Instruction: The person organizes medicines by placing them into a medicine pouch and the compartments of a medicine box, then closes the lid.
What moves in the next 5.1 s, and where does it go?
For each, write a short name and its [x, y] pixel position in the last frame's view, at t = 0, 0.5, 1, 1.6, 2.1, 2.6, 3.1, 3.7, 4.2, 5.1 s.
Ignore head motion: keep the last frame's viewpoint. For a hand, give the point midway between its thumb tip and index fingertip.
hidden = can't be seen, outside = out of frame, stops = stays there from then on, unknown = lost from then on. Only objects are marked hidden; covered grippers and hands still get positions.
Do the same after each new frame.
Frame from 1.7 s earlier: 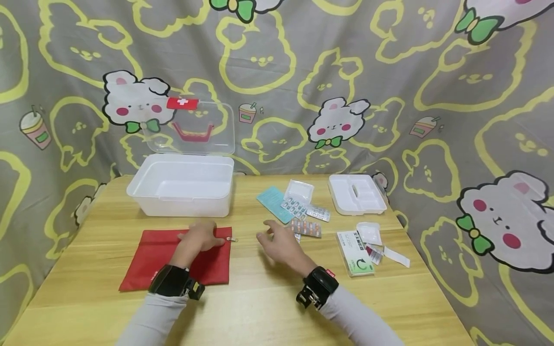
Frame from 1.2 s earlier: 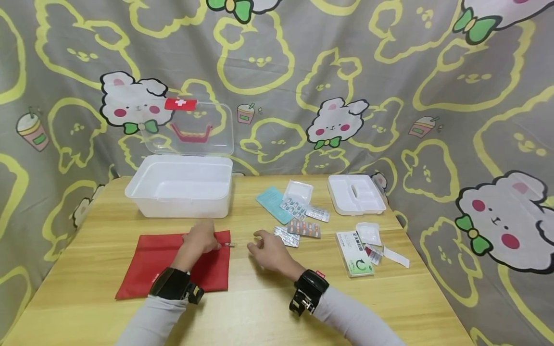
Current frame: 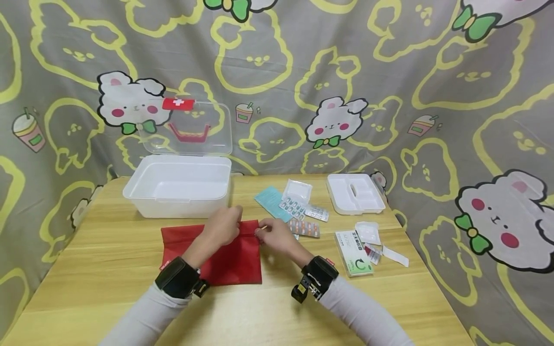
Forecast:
red zippered pouch: [212, 254] [220, 253] [221, 252] [219, 254] [220, 253] [222, 253] [222, 252] [225, 251] [247, 247] [261, 235]
left hand: [238, 225] [243, 224] [267, 235] [264, 233] [261, 233] [258, 232] [255, 237] [249, 239] [227, 237] [206, 226]
right hand: [255, 234] [259, 234] [261, 232] [258, 232] [259, 233] [260, 232] [259, 232] [265, 232] [287, 223] [305, 213]

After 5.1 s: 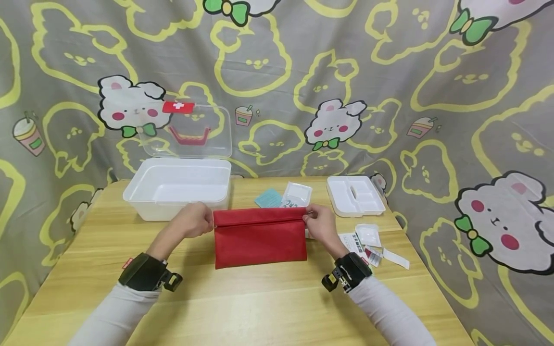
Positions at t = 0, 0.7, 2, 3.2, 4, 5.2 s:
red zippered pouch: [261, 237] [264, 233] [269, 240] [244, 226] stops
left hand: [206, 229] [221, 218] [267, 216] [240, 205] [243, 208] [244, 208]
right hand: [305, 216] [305, 215] [307, 211] [277, 203] [295, 212] [314, 238]

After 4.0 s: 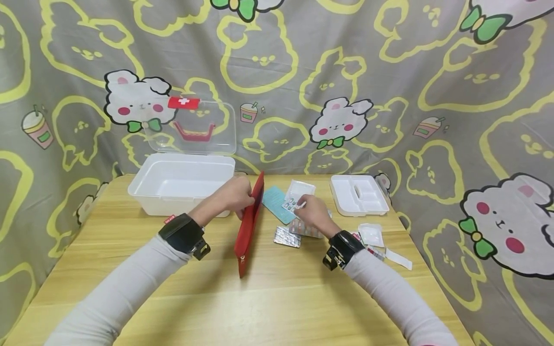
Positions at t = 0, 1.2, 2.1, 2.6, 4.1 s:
orange capsule blister pack: [300, 229] [303, 228] [297, 229] [301, 219] [277, 188]
right hand: [298, 210] [316, 236] [307, 236] [309, 218] [287, 176]

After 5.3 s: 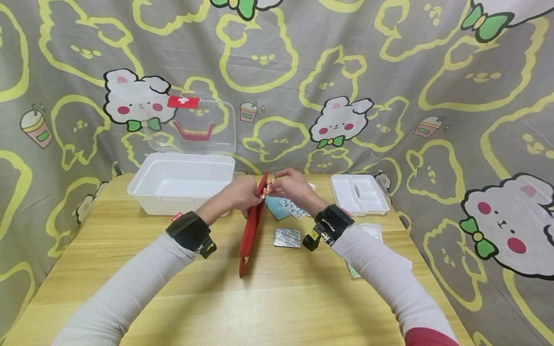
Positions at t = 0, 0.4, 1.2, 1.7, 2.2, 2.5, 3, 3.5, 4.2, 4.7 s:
right hand: [273, 181] [269, 183] [267, 190] [268, 191] [274, 184] [288, 183] [296, 203] [299, 215] [300, 209] [298, 209]

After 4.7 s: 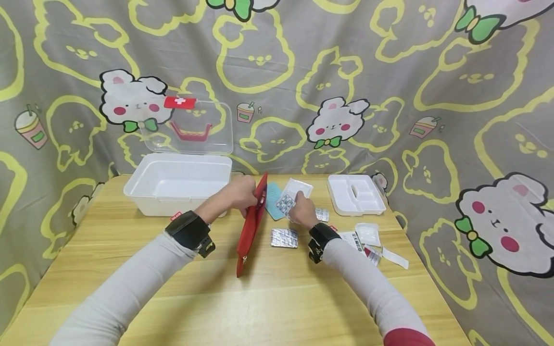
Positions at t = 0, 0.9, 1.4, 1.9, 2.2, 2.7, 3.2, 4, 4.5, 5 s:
green capsule blister pack: [287, 202] [286, 194] [284, 186] [274, 189] [273, 192] [270, 191] [266, 194] [262, 199] hidden hidden
right hand: [295, 209] [296, 193] [291, 178] [281, 180] [277, 184] [275, 185] [267, 188] [267, 191] [269, 194] [270, 189]

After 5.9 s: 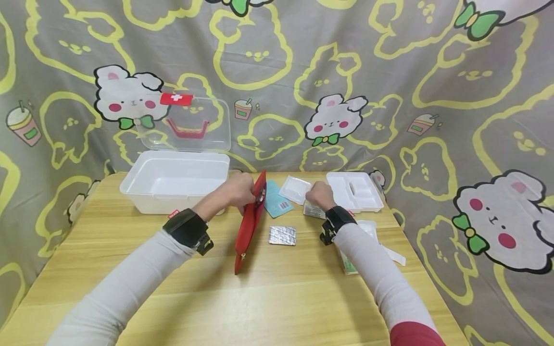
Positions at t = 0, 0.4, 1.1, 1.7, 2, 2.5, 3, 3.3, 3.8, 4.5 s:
dark red pill blister pack: [314, 210] [310, 209] [310, 208] [306, 209] [300, 201] [291, 194] [282, 188] [275, 189] [266, 199] [263, 202]
right hand: [315, 197] [318, 208] [318, 209] [314, 205] [308, 202] [298, 194] [287, 182] [278, 182] [267, 192] [265, 200]

